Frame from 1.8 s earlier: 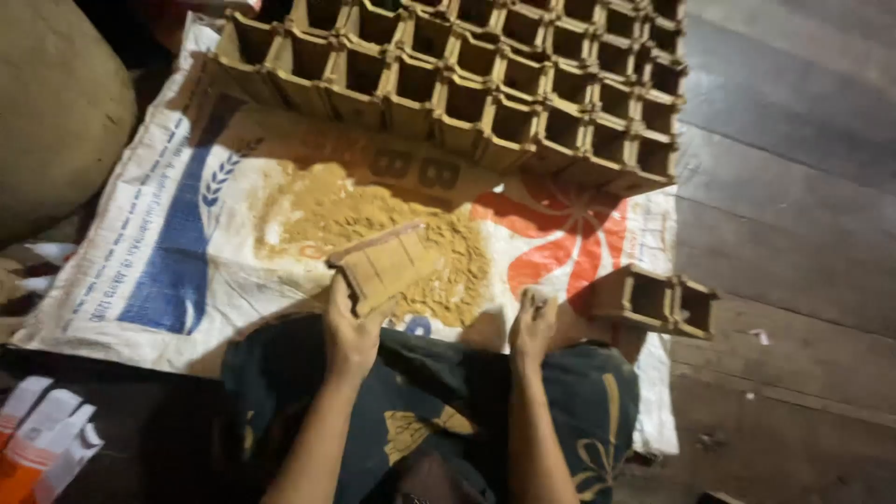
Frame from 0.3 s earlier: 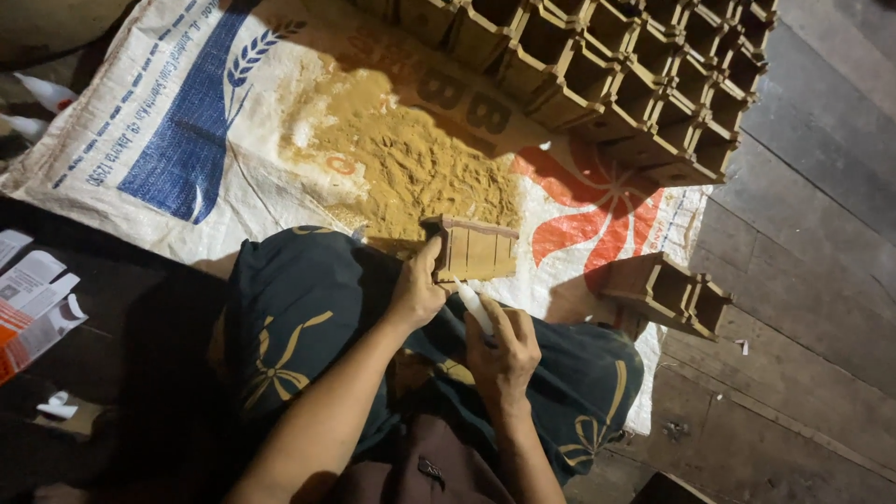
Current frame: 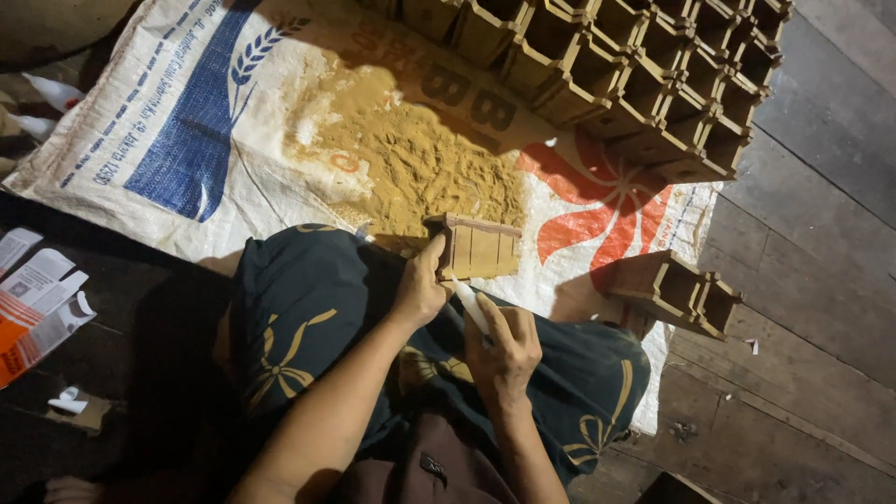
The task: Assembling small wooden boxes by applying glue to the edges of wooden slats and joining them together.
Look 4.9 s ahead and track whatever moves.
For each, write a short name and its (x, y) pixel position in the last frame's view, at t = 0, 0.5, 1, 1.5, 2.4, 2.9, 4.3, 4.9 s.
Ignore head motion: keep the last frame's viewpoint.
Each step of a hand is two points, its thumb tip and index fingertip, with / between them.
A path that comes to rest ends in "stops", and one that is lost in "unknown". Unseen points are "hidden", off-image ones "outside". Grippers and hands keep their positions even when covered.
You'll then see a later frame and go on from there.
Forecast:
small white glue bottle: (472, 307) (467, 305) (466, 306) (467, 308) (475, 308) (483, 307) (505, 305) (510, 305)
right hand: (475, 312)/(480, 299) (469, 309)/(472, 299) (467, 310)/(469, 298) (469, 311)/(471, 298) (478, 312)/(479, 299) (485, 308)/(486, 299) (509, 306)/(508, 298) (515, 305)/(516, 295)

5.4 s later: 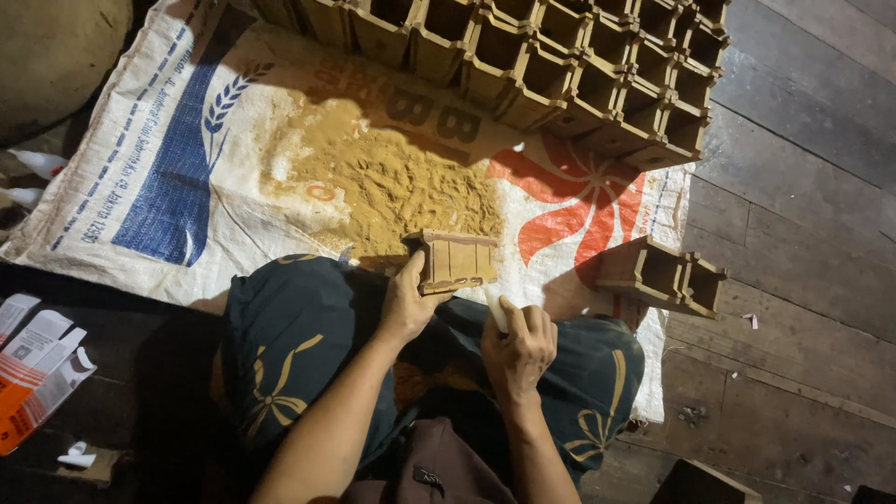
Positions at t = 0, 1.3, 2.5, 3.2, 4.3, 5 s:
small slatted wooden box: (458, 262) (455, 262) (453, 263) (452, 263) (352, 180) (345, 202)
small white glue bottle: (497, 308) (511, 312) (492, 310) (513, 309) (537, 254) (534, 252)
left hand: (456, 296)/(440, 254) (455, 293)/(439, 252) (452, 295)/(438, 254) (454, 295)/(440, 257) (365, 212)/(347, 199) (296, 200)/(309, 199)
right hand: (503, 312)/(502, 300) (513, 312)/(514, 300) (501, 312)/(495, 304) (518, 313)/(516, 301) (527, 253)/(543, 252) (555, 258)/(592, 242)

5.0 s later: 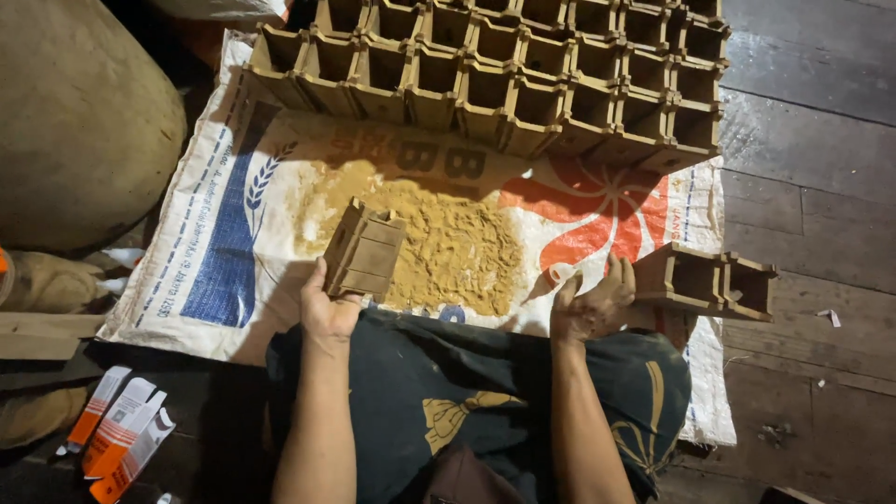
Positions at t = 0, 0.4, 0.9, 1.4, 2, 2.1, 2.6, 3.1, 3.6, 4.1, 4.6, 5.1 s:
small slatted wooden box: (365, 252) (408, 272) (346, 224) (378, 235) (402, 237) (405, 240) (405, 241) (411, 245) (411, 247) (407, 248) (395, 232) (396, 235)
left hand: (321, 258)/(334, 255) (368, 252)/(386, 254) (331, 227)/(333, 231) (361, 231)/(361, 250) (387, 238)/(384, 265) (391, 244)/(392, 267) (391, 244)/(388, 270) (391, 242)/(390, 265) (394, 240)/(385, 265) (390, 239)/(381, 263) (370, 230)/(375, 252) (375, 229)/(391, 244)
right hand: (576, 277)/(610, 256) (428, 273)/(439, 251) (439, 216)/(448, 201) (444, 242)/(444, 236) (433, 252)/(440, 238) (430, 253)/(438, 240) (430, 261)/(444, 241) (429, 270)/(447, 239) (426, 272)/(454, 241) (421, 271)/(457, 238) (460, 269)/(466, 271) (403, 266)/(399, 246)

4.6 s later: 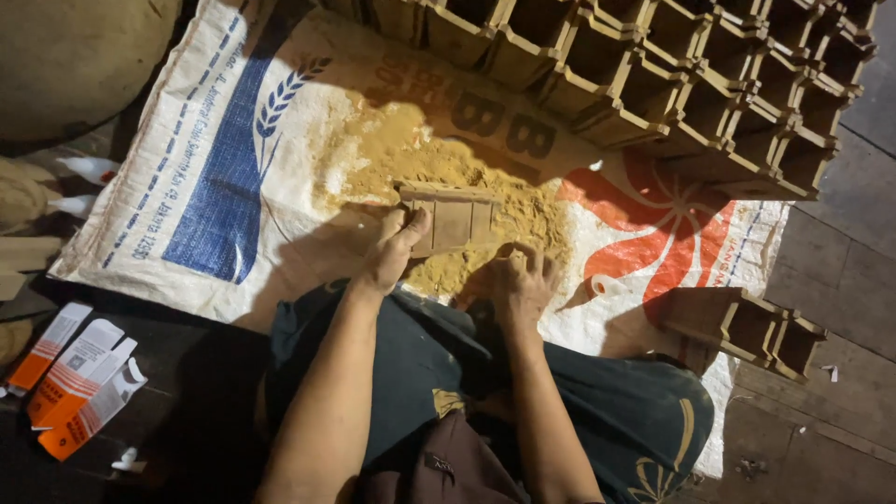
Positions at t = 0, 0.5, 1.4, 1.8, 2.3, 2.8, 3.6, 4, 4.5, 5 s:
small slatted wooden box: (448, 218) (441, 216) (439, 213) (444, 216) (447, 217) (447, 213) (454, 217) (449, 217) (444, 201) (468, 217)
left hand: (419, 211)/(417, 235) (423, 208)/(431, 222) (401, 206)/(414, 207) (420, 195)/(426, 191) (416, 195)/(425, 190) (418, 194)/(427, 195) (430, 197)/(441, 201) (433, 181)/(444, 182) (375, 206)/(400, 184) (404, 229)/(384, 207)
right hand: (496, 261)/(503, 265) (448, 260)/(453, 240) (482, 230)/(483, 226) (445, 248)/(457, 225) (453, 263)/(467, 235) (470, 261)/(474, 243) (420, 262)/(424, 246) (416, 277)/(418, 259) (467, 262)/(476, 254) (436, 249)/(440, 248)

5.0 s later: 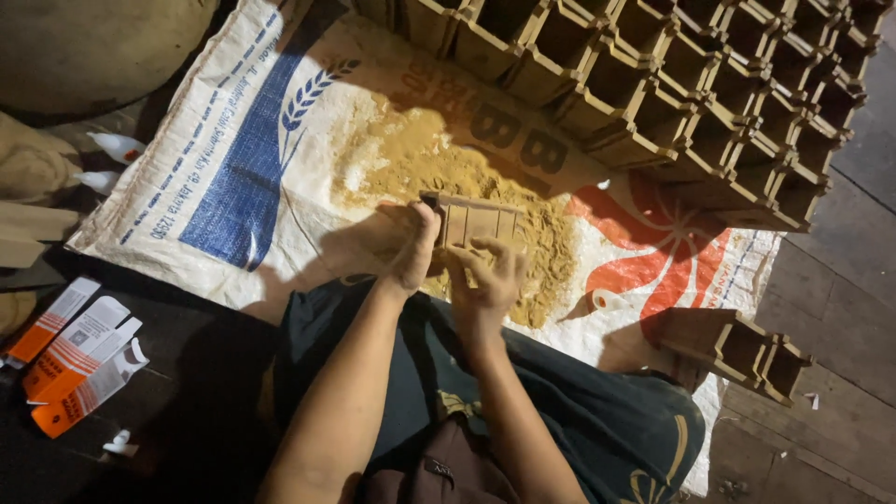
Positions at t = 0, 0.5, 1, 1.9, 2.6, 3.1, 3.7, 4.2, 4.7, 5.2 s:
small slatted wooden box: (473, 225) (463, 222) (475, 227) (477, 236) (477, 234) (475, 234) (481, 246) (479, 248) (474, 247) (471, 239)
left hand: (410, 233)/(394, 209) (428, 218)/(452, 211) (405, 223)/(383, 207) (418, 224)/(440, 211) (394, 226)/(409, 201) (398, 235)/(397, 202) (420, 218)/(407, 218) (420, 225)/(418, 213) (411, 224)/(426, 220) (431, 221)/(437, 211)
right hand: (445, 252)/(449, 251) (444, 279)/(431, 256) (480, 281)/(459, 247) (493, 279)/(466, 255) (464, 287)/(435, 263) (503, 291)/(506, 290) (497, 284)/(518, 270) (514, 277)/(527, 268) (497, 286)/(526, 263) (501, 276)/(511, 261)

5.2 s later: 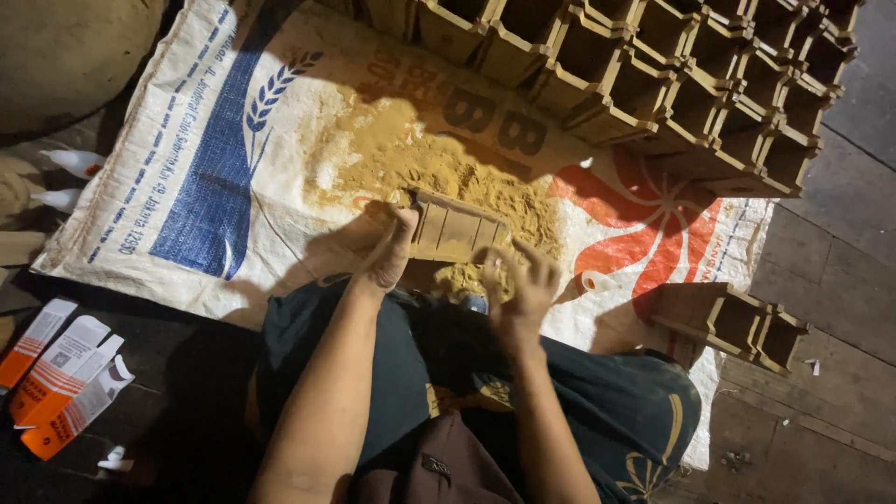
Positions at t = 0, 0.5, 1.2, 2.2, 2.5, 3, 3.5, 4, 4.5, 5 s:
left hand: (413, 213)/(421, 201) (396, 206)/(424, 200) (396, 212)/(400, 219) (405, 215)/(412, 217) (408, 222)/(420, 219) (382, 205)/(402, 199) (408, 219)/(428, 224) (431, 216)/(438, 216) (374, 210)/(405, 203) (387, 222)/(368, 196)
right hand: (486, 265)/(495, 249) (413, 288)/(413, 266) (498, 271)/(498, 274) (490, 266)/(507, 255) (487, 266)/(509, 249) (489, 280)/(495, 277) (448, 257)/(450, 263) (412, 269)/(413, 253) (420, 274)/(424, 251) (492, 283)/(493, 278)

